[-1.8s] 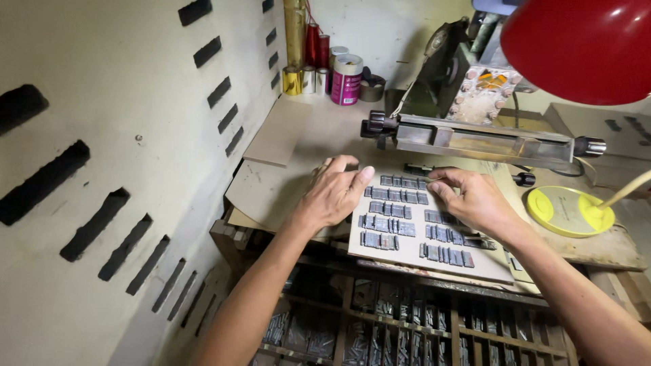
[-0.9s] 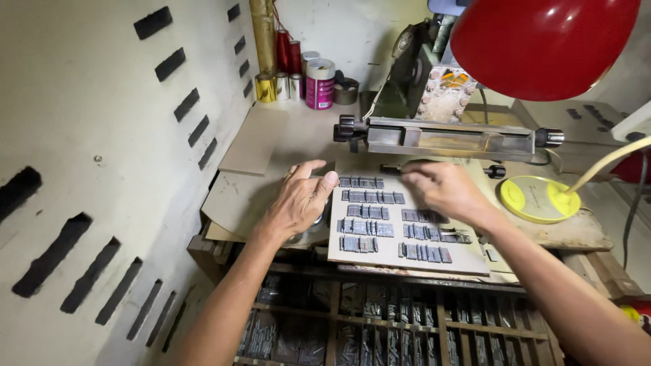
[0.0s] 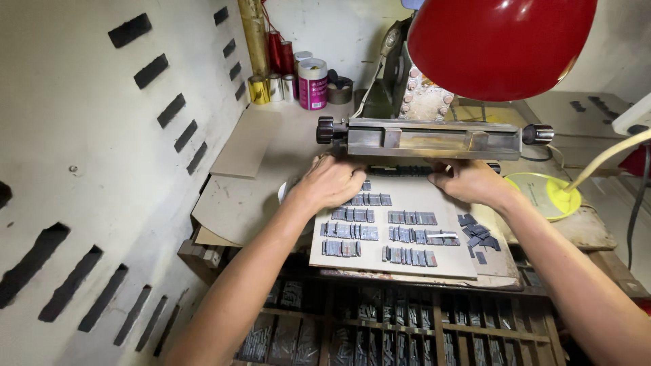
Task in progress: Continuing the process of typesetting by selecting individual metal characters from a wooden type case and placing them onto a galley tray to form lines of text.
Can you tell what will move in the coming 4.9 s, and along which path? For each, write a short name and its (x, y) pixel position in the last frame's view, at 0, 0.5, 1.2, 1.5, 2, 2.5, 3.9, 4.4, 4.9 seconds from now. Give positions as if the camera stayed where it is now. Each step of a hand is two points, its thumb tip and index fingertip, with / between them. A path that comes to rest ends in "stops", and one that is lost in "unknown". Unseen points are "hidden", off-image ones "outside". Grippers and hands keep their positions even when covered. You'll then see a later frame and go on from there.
long line of metal type with white spacer: (399, 171) (403, 174) (408, 184) (410, 186) (408, 188) hidden (410, 186) stops
left hand: (359, 179)/(348, 191) (367, 179)/(361, 197) (377, 189)/(365, 201) (378, 190)/(365, 201) (363, 181)/(347, 202) (312, 190)/(317, 190) (308, 199)/(323, 186) (272, 282)/(277, 264) (289, 354)/(288, 335)
right hand: (443, 182)/(444, 175) (441, 177)/(436, 174) (445, 188)/(437, 177) (445, 192)/(437, 182) (442, 190)/(446, 179) (374, 182)/(365, 174) (432, 189)/(419, 181) unknown

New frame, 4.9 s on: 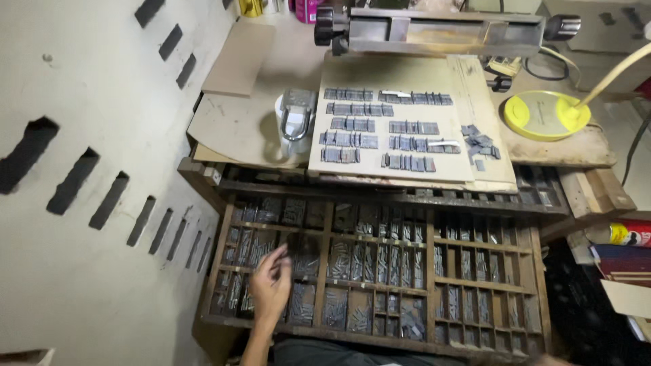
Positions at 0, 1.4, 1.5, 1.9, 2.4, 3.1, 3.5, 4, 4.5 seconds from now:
black smartphone: hidden (344, 258) (341, 262) (320, 270) (338, 281) (364, 291) (362, 297) stops
left hand: (289, 260)/(288, 245) (356, 286)/(342, 255) (352, 290)/(341, 262) (337, 292)/(323, 269) (354, 317)/(325, 270) (347, 305)/(347, 286) (331, 302)/(361, 289) (331, 305)/(364, 294) (326, 302)/(361, 294)
right hand: (498, 330)/(480, 319) (462, 313)/(459, 305) (462, 312)/(459, 305) (461, 310)/(459, 303) (461, 311)/(459, 303) (461, 313)/(459, 304) (459, 312)/(456, 305) (371, 337)/(366, 312) (355, 348)/(352, 317)

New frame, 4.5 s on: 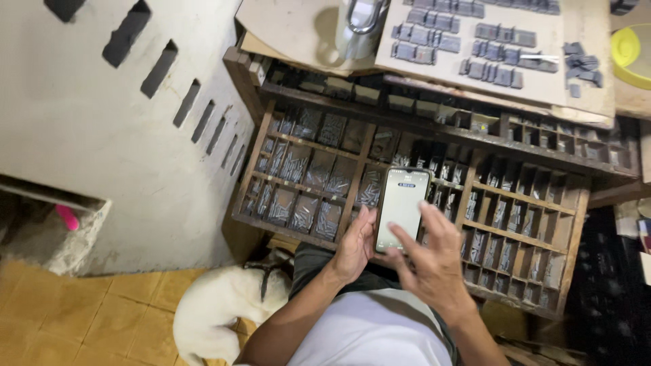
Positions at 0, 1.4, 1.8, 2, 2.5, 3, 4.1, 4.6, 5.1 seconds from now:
right hand: (390, 251)/(391, 224) (406, 236)/(412, 214) (403, 240)/(411, 202) (406, 235)/(411, 207) (403, 235)/(408, 208) (444, 244)/(454, 218) (453, 249)/(464, 242) (454, 247)/(463, 241) (414, 242)/(451, 200)

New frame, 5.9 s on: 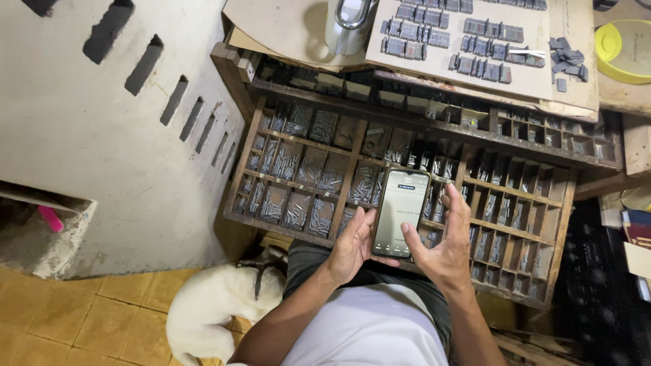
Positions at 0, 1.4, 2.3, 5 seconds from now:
right hand: (404, 228)/(453, 184) (415, 230)/(450, 189) (397, 234)/(418, 184) outside

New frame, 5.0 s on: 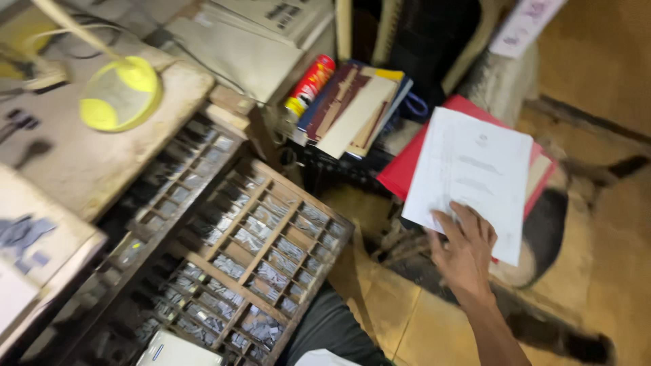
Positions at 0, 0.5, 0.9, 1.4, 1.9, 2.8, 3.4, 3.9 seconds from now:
white printed paper sheet: (470, 181) (471, 173) (465, 159) stops
right hand: (429, 229)/(436, 215) (422, 225)/(422, 215) (429, 224)/(429, 208) (394, 179)/(400, 160) (339, 2)/(337, 3) (303, 1)/outside (307, 12)/(294, 3) (292, 5)/(295, 5)

